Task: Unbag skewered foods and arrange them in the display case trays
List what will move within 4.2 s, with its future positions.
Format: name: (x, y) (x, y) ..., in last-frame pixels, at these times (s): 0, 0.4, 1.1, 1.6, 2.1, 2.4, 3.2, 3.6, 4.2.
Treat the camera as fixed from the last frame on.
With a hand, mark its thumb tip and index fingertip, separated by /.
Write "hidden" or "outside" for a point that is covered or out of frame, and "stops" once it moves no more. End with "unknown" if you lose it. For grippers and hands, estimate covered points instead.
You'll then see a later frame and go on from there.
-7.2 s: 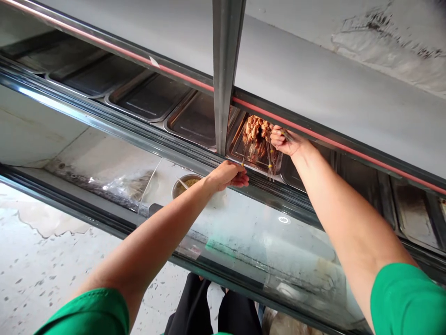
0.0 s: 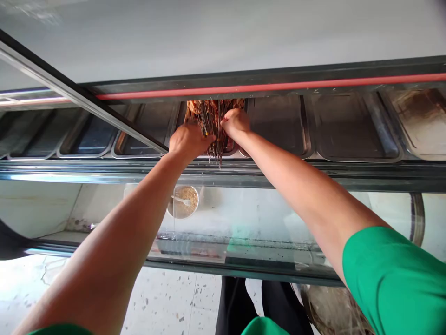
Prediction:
bunch of red marinated meat skewers: (217, 119) (209, 121) (198, 123) stops
left hand: (214, 136)/(204, 143) (209, 139)/(201, 149) (210, 157)/(202, 166) (214, 164)/(214, 169) (219, 165)/(219, 172) (223, 165)/(225, 174) (211, 163)/(211, 165) (206, 163)/(206, 168) (205, 162)/(207, 169)

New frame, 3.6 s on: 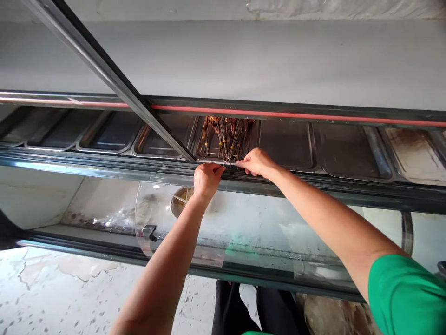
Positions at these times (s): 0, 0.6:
right hand: (236, 161)/(245, 169) (241, 171)/(240, 174)

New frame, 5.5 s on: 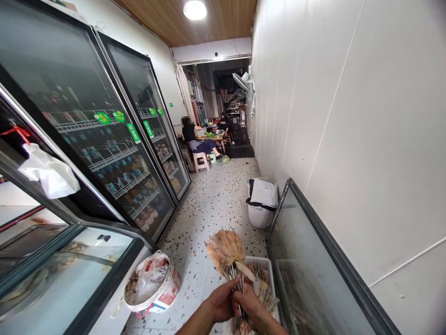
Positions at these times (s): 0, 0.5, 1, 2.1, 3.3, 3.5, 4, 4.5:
bunch of pale chicken skewers: (229, 258) (211, 236) (69, 270) (57, 274) (58, 259) (50, 261) (28, 267) (31, 271)
thin translucent plastic bag: (226, 251) (209, 228) (63, 258) (56, 266) (73, 253) (66, 254) (48, 257) (73, 249)
left hand: (241, 276)/(245, 292) (225, 267)/(232, 271) (88, 309)/(104, 295) (64, 279)/(71, 288) (65, 268)/(73, 273) (59, 271)/(68, 275) (42, 275)/(51, 280) (44, 283)/(48, 293)
right hand: (231, 297)/(233, 294) (212, 290)/(214, 291) outside/(89, 333) (62, 266)/(72, 265) (109, 247)/(111, 248) (106, 245)/(110, 241) (100, 241)/(105, 232) (92, 220)/(95, 222)

